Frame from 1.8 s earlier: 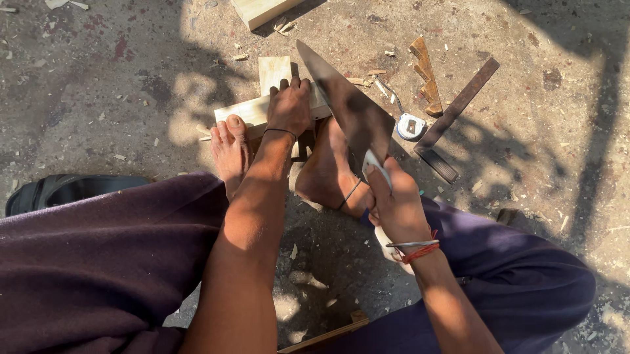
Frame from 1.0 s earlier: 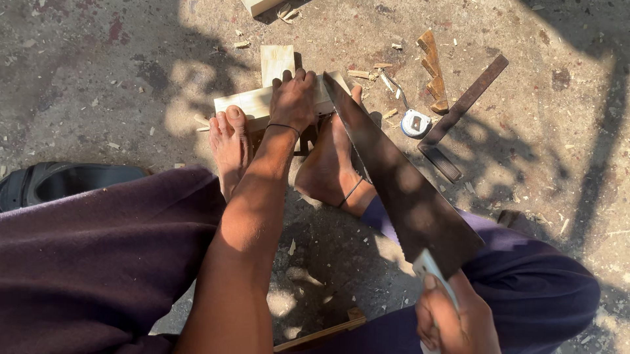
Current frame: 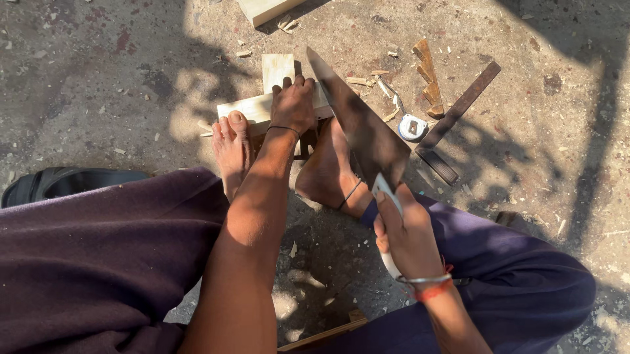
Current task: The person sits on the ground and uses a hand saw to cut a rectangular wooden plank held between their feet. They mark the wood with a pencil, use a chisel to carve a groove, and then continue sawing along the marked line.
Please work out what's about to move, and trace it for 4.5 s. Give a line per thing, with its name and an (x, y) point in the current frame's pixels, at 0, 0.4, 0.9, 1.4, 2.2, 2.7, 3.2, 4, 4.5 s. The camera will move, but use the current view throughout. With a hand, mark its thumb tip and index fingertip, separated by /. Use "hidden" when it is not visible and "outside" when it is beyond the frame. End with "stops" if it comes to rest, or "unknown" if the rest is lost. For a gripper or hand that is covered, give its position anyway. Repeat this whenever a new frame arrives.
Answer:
hand saw with white handle: (368, 141) (380, 155) (397, 185) (417, 222) (361, 128) (366, 138) (388, 173) (413, 208) (418, 212)
right hand: (387, 213)/(385, 221) (396, 222)/(394, 225) (415, 254)/(409, 246) (437, 294)/(433, 260) (376, 188)/(375, 202) (381, 201)/(378, 208) (403, 238)/(396, 232) (436, 282)/(430, 256) (425, 272)/(422, 247)

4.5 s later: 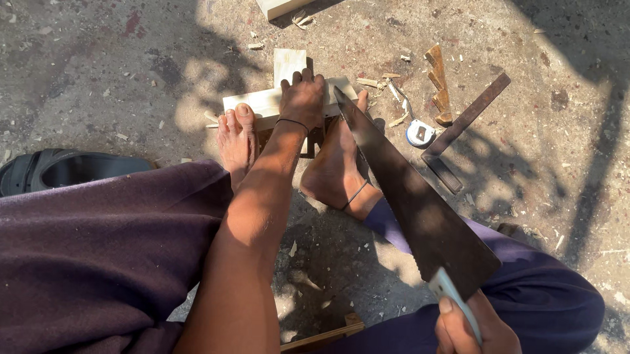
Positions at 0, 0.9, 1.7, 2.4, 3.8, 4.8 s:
hand saw with white handle: (420, 218) (368, 128) (415, 220) (413, 215) (416, 215) (385, 168)
left hand: (313, 110)/(319, 83) (312, 95)/(320, 76) (314, 119)/(316, 86) stops
right hand: (425, 279)/(423, 254) (380, 192)/(379, 201) (431, 294)/(434, 262) (426, 282)/(425, 258) (446, 288)/(433, 264) (400, 239)/(392, 233)

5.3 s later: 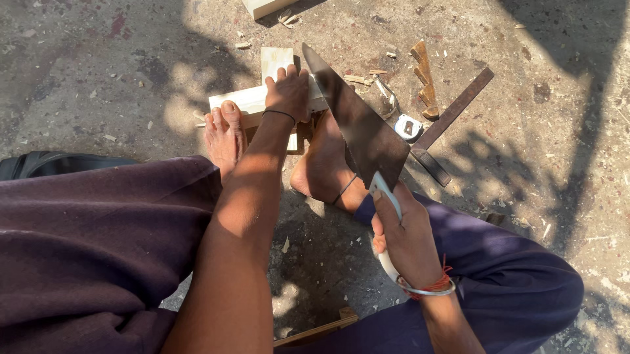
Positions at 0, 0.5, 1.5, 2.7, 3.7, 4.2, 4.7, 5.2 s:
hand saw with white handle: (365, 140) (444, 224) (434, 200) (393, 194) (414, 222) (398, 193) (378, 170) (362, 137)
left hand: (304, 121)/(302, 80) (311, 121)/(303, 86) (302, 101)/(307, 85) (311, 92)/(312, 63) (310, 122)/(307, 84) (312, 99)/(308, 92) (311, 119)/(308, 82) (306, 96)/(308, 78)
right hand: (377, 201)/(371, 208) (457, 307)/(461, 279) (459, 287)/(467, 260) (411, 265)/(415, 239) (440, 299)/(445, 266) (417, 270)/(417, 246) (396, 239)/(393, 245) (374, 195)/(366, 196)

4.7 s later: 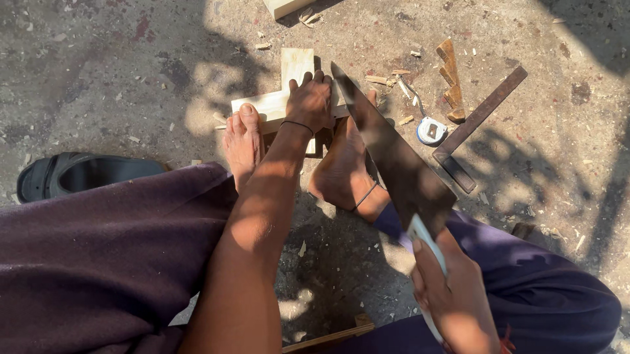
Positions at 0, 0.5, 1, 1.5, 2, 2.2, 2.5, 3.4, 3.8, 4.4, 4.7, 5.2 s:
hand saw with white handle: (399, 175) (383, 143) (382, 134) (399, 165) (420, 202) (387, 149) (427, 219) (423, 220) (427, 223) (479, 217) (459, 211) (453, 207)
left hand: (329, 119)/(328, 81) (325, 95)/(327, 76) (323, 103)/(325, 80) (328, 109)/(331, 71) (328, 117)/(328, 83) (330, 124)/(326, 83) (332, 126)/(327, 84) (330, 121)/(324, 84) (331, 120)/(326, 80) (326, 109)/(324, 58) (321, 90)/(323, 78) (322, 94)/(325, 84)
right hand: (416, 247)/(413, 252) (395, 203)/(386, 203) (384, 187)/(386, 198) (406, 223)/(403, 231) (438, 277)/(433, 250) (401, 221)/(395, 217) (446, 304)/(442, 275) (442, 299)/(446, 267) (443, 304)/(442, 271) (501, 317)/(509, 285) (476, 307)/(485, 275) (471, 300)/(482, 268)

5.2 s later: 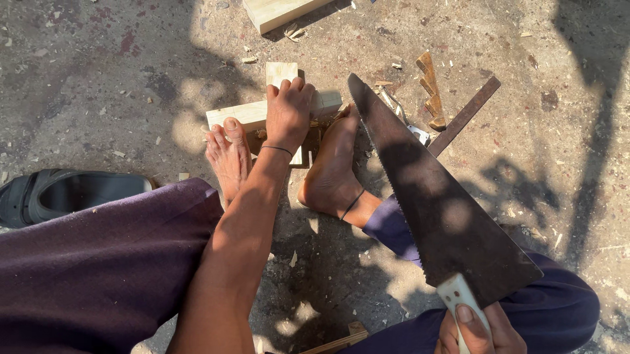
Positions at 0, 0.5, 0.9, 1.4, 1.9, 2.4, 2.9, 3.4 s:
hand saw with white handle: (439, 211) (421, 207) (397, 180) (381, 176) (379, 173) (384, 174) (365, 127) (364, 132)
pale wooden plank with saw cut: (275, 112) (281, 115) (281, 115) (280, 115) (280, 115) (278, 117) (264, 121) (267, 116)
left hand: (309, 105)/(311, 95) (320, 144)/(310, 95) (332, 138)/(309, 90) (332, 132)/(310, 94) (328, 130)/(312, 92) (329, 132)/(310, 92) (308, 130)/(299, 93) (385, 75)/(375, 29)
right hand: (461, 302)/(470, 270) (441, 299)/(439, 269) (412, 250)/(402, 225) (396, 244)/(389, 228) (396, 237)/(385, 225) (403, 228)/(389, 234) (399, 172)/(390, 168) (397, 176)/(399, 172)

